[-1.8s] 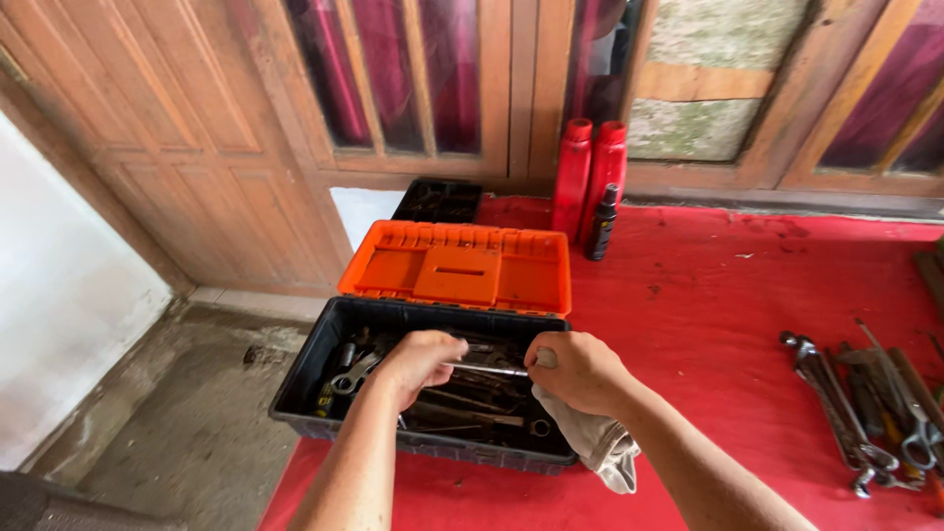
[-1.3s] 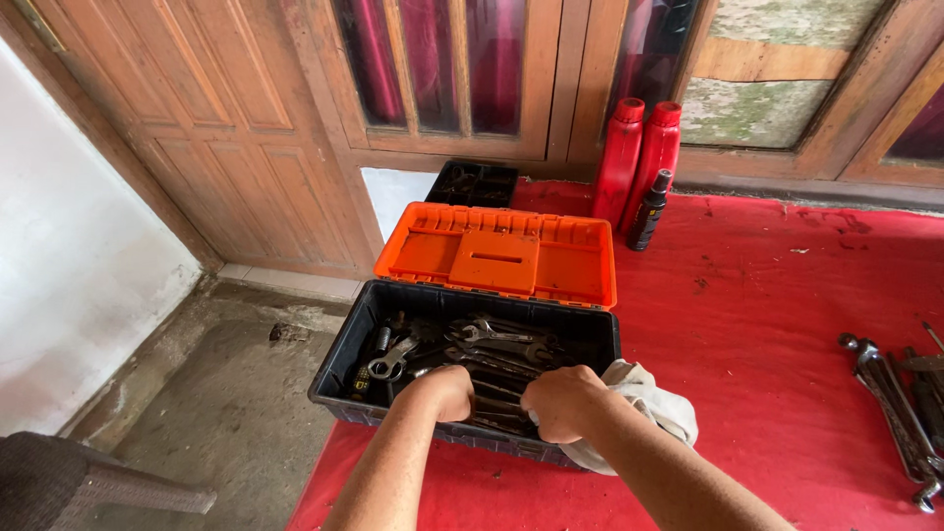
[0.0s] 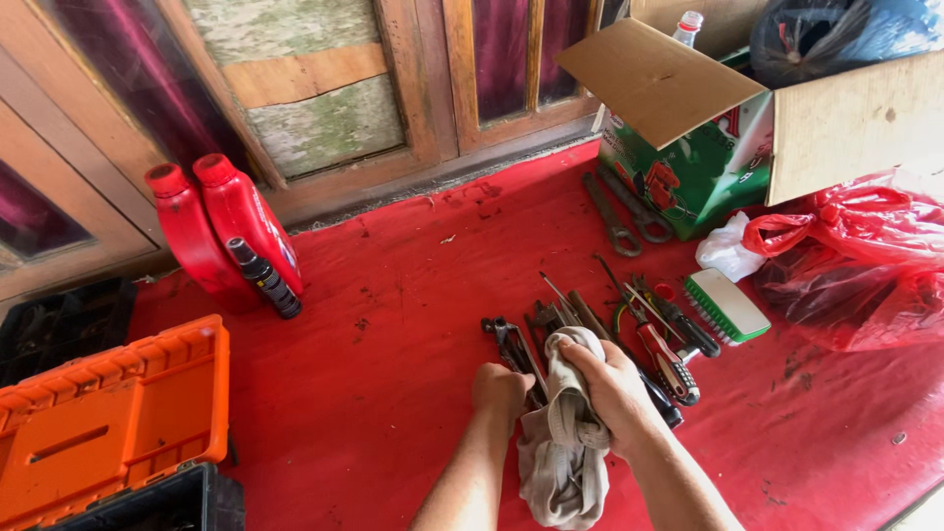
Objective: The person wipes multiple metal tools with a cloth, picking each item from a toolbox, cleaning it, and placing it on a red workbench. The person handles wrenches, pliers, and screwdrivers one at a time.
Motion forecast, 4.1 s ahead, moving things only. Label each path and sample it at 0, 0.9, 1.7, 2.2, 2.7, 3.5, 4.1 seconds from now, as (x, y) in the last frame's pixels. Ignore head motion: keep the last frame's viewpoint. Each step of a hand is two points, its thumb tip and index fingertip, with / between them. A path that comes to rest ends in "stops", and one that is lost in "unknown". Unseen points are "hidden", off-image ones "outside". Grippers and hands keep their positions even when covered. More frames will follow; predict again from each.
grey cloth rag: (563, 442) (432, 369) (177, 526) (228, 460) outside (294, 401) outside
offset ring wrench: (519, 369) (306, 428) outside hidden hidden outside outside
left hand: (531, 375)/(523, 388) (351, 402)/(391, 402) outside outside outside (175, 368)/(252, 458) outside
right hand: (569, 342)/(565, 347) (370, 272)/(387, 258) (90, 375)/(170, 335) (196, 364)/(215, 332) (177, 522)/(166, 431) (174, 280)/(221, 229) (112, 453)/(168, 374)

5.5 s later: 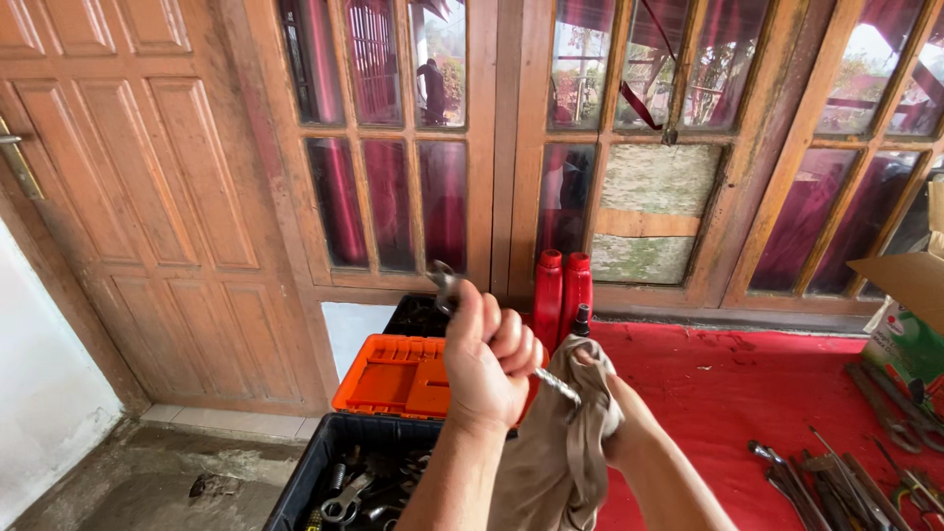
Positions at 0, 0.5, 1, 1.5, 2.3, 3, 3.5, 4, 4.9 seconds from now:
grey cloth rag: (558, 450) (606, 433) (574, 521) outside outside outside outside outside (645, 434)
offset ring wrench: (516, 354) (497, 361) (463, 504) (448, 529) hidden hidden hidden hidden hidden
long dark offset ring wrench: (794, 490) hidden hidden hidden hidden (785, 479) (741, 467) (696, 444) (661, 344)
left hand: (454, 284)/(477, 339) (443, 342)/(444, 346) (418, 512)/(428, 497) outside (642, 452)/(631, 450) (773, 506)/(742, 506) (711, 476)/(702, 489) (661, 425)/(653, 436) (622, 335)/(623, 337)
right hand: (583, 348)/(566, 361) (575, 374)/(568, 350) (534, 516)/(529, 480) outside/(517, 511) (721, 473)/(731, 458) (812, 499)/(801, 496) (820, 498)/(802, 484) (758, 456)/(748, 437) (648, 402)/(626, 364)

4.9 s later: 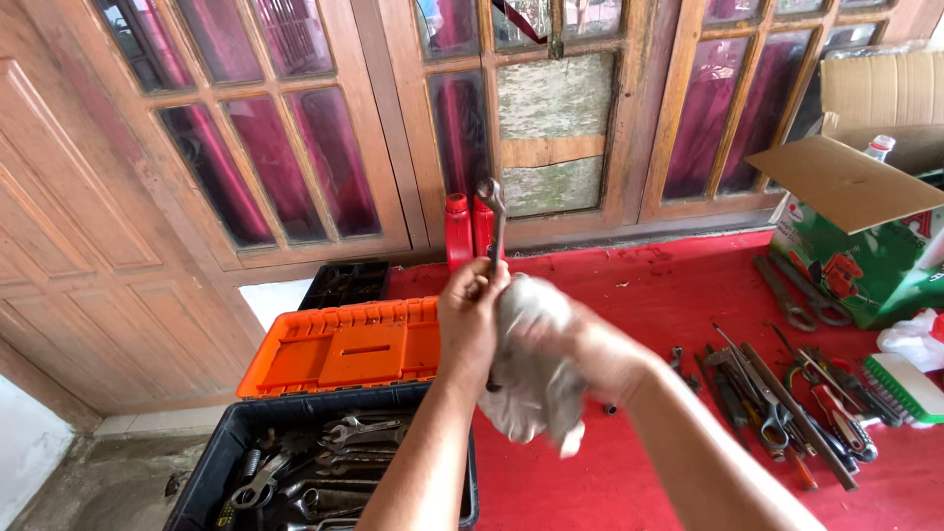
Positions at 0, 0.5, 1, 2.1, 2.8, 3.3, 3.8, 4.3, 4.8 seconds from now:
grey cloth rag: (531, 366) (528, 395) (531, 307) (534, 412) (520, 364) (562, 349) (517, 349) (461, 414) (453, 417)
long dark offset ring wrench: (493, 283) (478, 280) (506, 322) (449, 266) (488, 328) (502, 399) (451, 330) (403, 331) (377, 326)
left hand: (501, 271)/(503, 273) (462, 249)/(495, 287) (511, 290)/(545, 297) (445, 229)/(467, 265) (486, 289)/(520, 301) (516, 327)/(529, 371) (439, 284)/(463, 304) (372, 294)/(403, 316) (311, 282)/(356, 298)
right hand: (528, 334)/(511, 299) (531, 309)/(522, 284) (507, 252)/(538, 219) (505, 363)/(491, 313) (495, 292)/(504, 252) (532, 287)/(535, 262) (538, 268)/(500, 280) (443, 318)/(462, 308) (441, 355)/(451, 325)

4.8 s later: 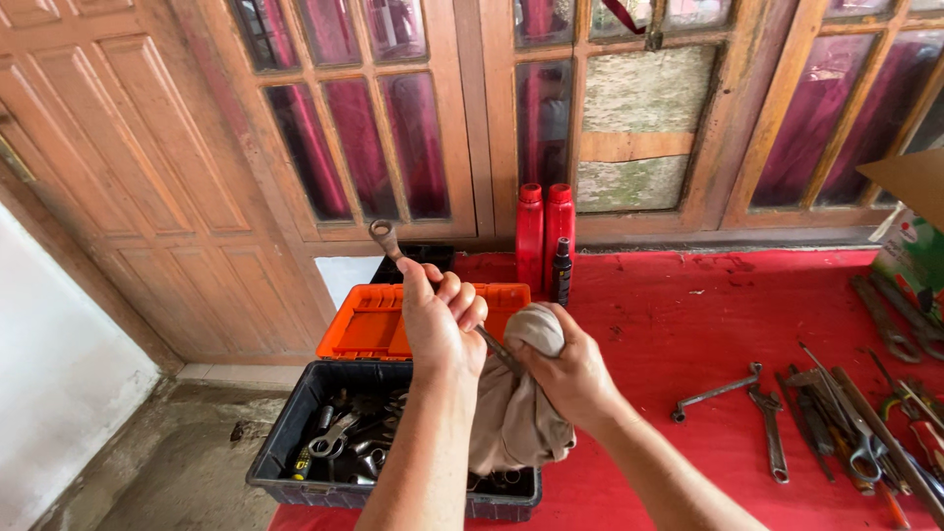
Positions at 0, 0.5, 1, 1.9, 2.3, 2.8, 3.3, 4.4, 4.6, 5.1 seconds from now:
grey cloth rag: (516, 406) (564, 333) (594, 366) (558, 385) (608, 382) (579, 367) (570, 366) (657, 338) (592, 406) (623, 419)
long dark offset ring wrench: (454, 307) (557, 393) (548, 384) (518, 301) (520, 304) (536, 240) (498, 268) (584, 265) (561, 222) (577, 242)
left hand: (398, 257)/(437, 278) (548, 317)/(584, 334) (547, 304)/(571, 340) (482, 254)/(513, 285) (489, 250)/(524, 292) (496, 176)/(535, 228) (470, 238)/(515, 263) (568, 228)/(592, 276) (542, 185)/(571, 227) (564, 211)/(580, 254)
right hand: (510, 343)/(521, 316) (536, 303)/(544, 264) (549, 278)/(549, 265) (538, 336)/(554, 307) (641, 299)/(627, 297) (579, 312)/(599, 300) (581, 298)/(603, 295) (696, 223)/(664, 242) (583, 344)/(570, 285) (609, 326)/(601, 301)

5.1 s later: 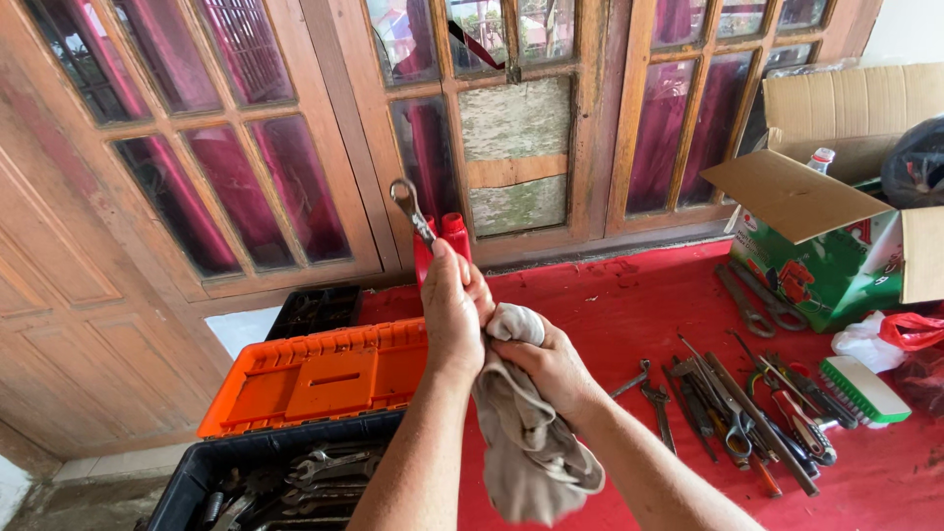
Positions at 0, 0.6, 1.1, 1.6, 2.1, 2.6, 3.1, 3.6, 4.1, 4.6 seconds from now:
grey cloth rag: (528, 435) (534, 360) (557, 427) (469, 411) (504, 427) (525, 336) (532, 348) (493, 382) (529, 457) (492, 501)
long dark offset ring wrench: (454, 273) (450, 273) (364, 287) (400, 304) (377, 290) (492, 360) (492, 365) (460, 299) (378, 320) (367, 390)
left hand: (436, 246)/(461, 284) (431, 234)/(462, 261) (310, 252)/(368, 281) (341, 279)/(401, 305) (324, 257)/(379, 278) (487, 290)/(516, 328) (494, 316)/(521, 345) (432, 274)/(468, 287) (326, 292)/(367, 317) (331, 363)/(334, 382)
right hand: (503, 347)/(494, 324) (514, 241)/(529, 224) (516, 370)/(508, 364) (456, 329)/(462, 322) (474, 397)/(487, 371) (479, 283)/(487, 252) (509, 266)/(521, 242) (461, 299)/(467, 273) (468, 395)/(466, 369) (423, 437)/(431, 418)

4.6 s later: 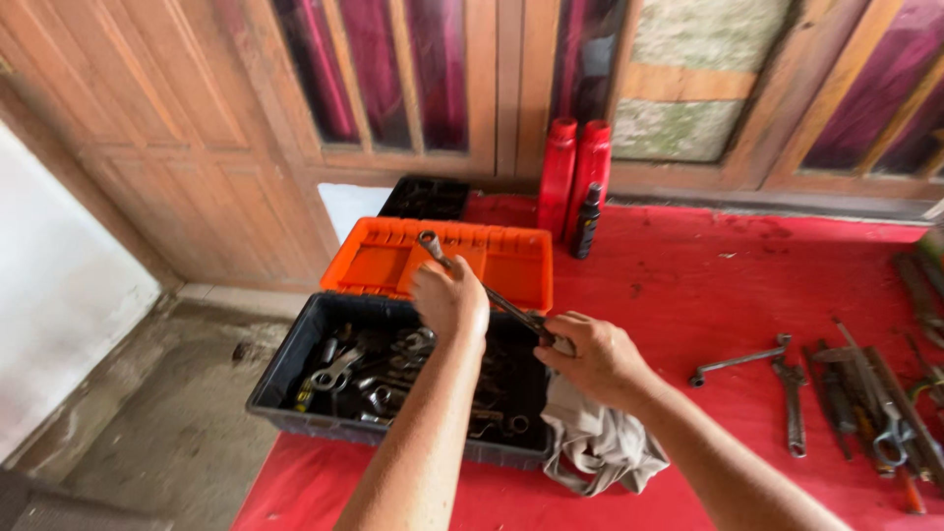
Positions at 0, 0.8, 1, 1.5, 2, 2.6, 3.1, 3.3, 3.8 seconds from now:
grey cloth rag: (597, 435) (574, 447) (599, 451) (700, 286) (834, 388) (773, 349) (775, 283) (710, 305) (674, 266)
long dark offset ring wrench: (487, 292) (458, 393) (460, 412) hidden hidden hidden hidden hidden hidden
bent socket wrench: (739, 360) (739, 360) (739, 360) (739, 360) (715, 366) (750, 304) (712, 311) (696, 306) (646, 210)
left hand: (456, 256)/(453, 275) (410, 401)/(429, 402) (421, 408)/(423, 401) (660, 242)/(761, 255) (712, 370)/(705, 360) (764, 293)/(788, 303) (731, 268)/(745, 285) (732, 271)/(736, 290) (647, 168)/(667, 158)
right hand: (537, 353)/(546, 337) (513, 423)/(494, 392) (548, 396)/(534, 366) (695, 287)/(733, 247) (889, 320)/(869, 318) (776, 276)/(795, 246) (780, 192)/(792, 163) (745, 176)/(763, 172) (759, 156)/(711, 149)

